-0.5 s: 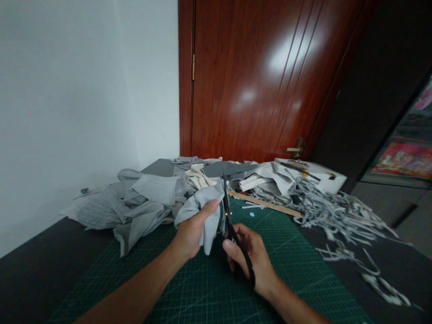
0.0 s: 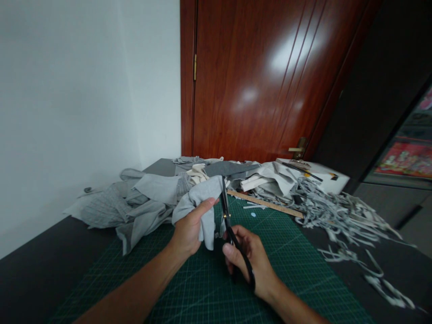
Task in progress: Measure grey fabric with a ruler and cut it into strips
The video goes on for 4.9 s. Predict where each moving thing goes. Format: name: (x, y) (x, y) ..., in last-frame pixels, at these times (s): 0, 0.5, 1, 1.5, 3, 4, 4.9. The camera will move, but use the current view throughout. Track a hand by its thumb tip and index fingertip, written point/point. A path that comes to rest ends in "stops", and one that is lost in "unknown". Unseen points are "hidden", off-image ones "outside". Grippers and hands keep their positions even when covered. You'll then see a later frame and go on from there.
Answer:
black tailor scissors: (230, 233) (232, 231) (233, 230) (233, 229) (241, 223) (222, 236) (222, 240)
light grey fabric piece: (200, 203) (205, 205) (206, 206) (206, 205) (209, 213) (187, 191) (186, 191)
left hand: (219, 199)/(216, 197) (223, 203)/(221, 201) (226, 206)/(225, 205) (226, 204)/(223, 201) (229, 214)/(228, 217) (205, 191)/(202, 174) (202, 187)/(200, 180)
right hand: (220, 246)/(224, 245) (227, 242)/(224, 242) (228, 239)/(226, 242) (227, 235)/(226, 242) (228, 229)/(233, 234) (211, 272)/(214, 246) (215, 269)/(213, 249)

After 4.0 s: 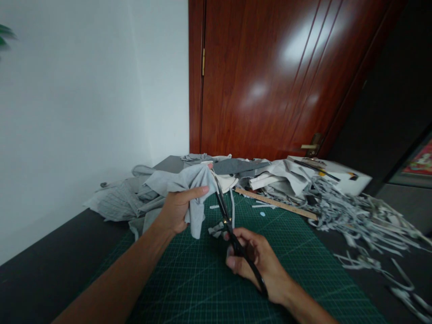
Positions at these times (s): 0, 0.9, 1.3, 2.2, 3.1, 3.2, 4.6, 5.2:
left hand: (214, 189)/(211, 171) (211, 185)/(209, 177) (210, 184)/(207, 175) (214, 186)/(209, 171) (221, 198)/(212, 197) (222, 198)/(213, 191) (214, 187)/(206, 184) unknown
right hand: (220, 271)/(223, 245) (225, 269)/(222, 247) (223, 274)/(223, 252) (225, 276)/(223, 253) (227, 265)/(225, 245) (228, 265)/(225, 246) (226, 261)/(227, 248) (227, 268)/(226, 253)

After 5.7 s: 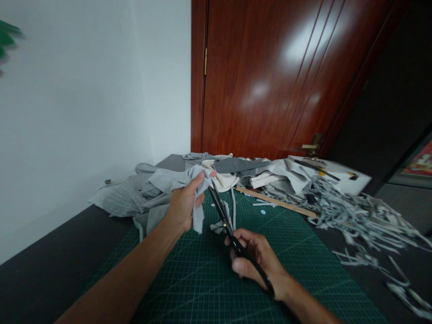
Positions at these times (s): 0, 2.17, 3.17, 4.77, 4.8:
left hand: (209, 173)/(212, 176) (209, 174)/(196, 185) (208, 177)/(198, 176) (216, 180)/(205, 181) (215, 179)/(203, 181)
right hand: (231, 270)/(227, 251) (237, 277)/(225, 250) (222, 273)/(223, 252) (225, 264)/(229, 248) (226, 264)/(229, 248)

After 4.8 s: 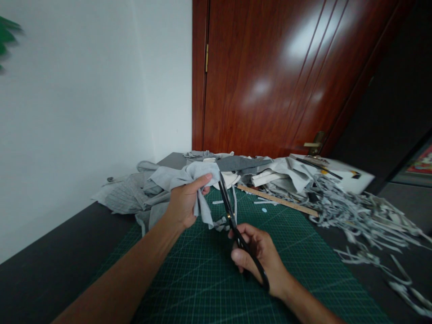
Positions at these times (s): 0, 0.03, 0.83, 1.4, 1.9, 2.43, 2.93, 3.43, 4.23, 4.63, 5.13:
left hand: (217, 177)/(206, 178) (216, 177)/(204, 178) (221, 179)/(200, 190) (216, 173)/(201, 185) (214, 175)/(201, 195) (223, 180)/(208, 205) (224, 183)/(211, 205) (221, 182)/(213, 197) (219, 179)/(211, 181) (219, 178)/(215, 176) (221, 178)/(217, 175)
right hand: (227, 260)/(230, 245) (228, 261)/(231, 245) (231, 264)/(229, 245) (230, 263)/(229, 245) (227, 262)/(229, 245) (236, 256)/(229, 239) (231, 250)/(232, 243) (227, 251)/(232, 243) (231, 255)/(233, 244) stops

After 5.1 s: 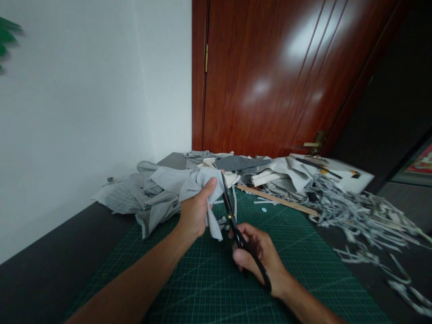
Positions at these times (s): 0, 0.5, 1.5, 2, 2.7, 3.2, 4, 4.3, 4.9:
left hand: (221, 178)/(217, 175) (222, 178)/(221, 176) (216, 177)/(214, 171) (220, 183)/(221, 167) (220, 187)/(223, 168) (220, 187)/(224, 168) (220, 185)/(214, 162) (220, 181)/(214, 163) (225, 186)/(216, 161)
right hand: (232, 256)/(231, 244) (228, 256)/(232, 244) (224, 258)/(231, 247) (227, 264)/(232, 246) (227, 261)/(232, 246) (223, 257)/(232, 247) (225, 259)/(233, 247) (225, 261)/(233, 247) (224, 264)/(233, 247)

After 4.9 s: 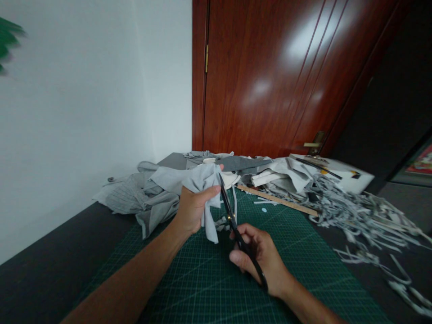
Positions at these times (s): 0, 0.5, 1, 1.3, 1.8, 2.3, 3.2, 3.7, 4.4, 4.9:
left hand: (225, 186)/(216, 161) (229, 189)/(218, 163) (229, 190)/(218, 163) (222, 181)/(219, 169) (220, 177)/(213, 173) (221, 184)/(212, 167) (223, 191)/(218, 163) (223, 191)/(217, 164) (222, 193)/(219, 167) (225, 195)/(220, 166)
right hand: (224, 264)/(233, 247) (224, 261)/(231, 245) (223, 255)/(232, 246) (224, 253)/(231, 243) (224, 256)/(232, 245) (223, 257)/(231, 246) stops

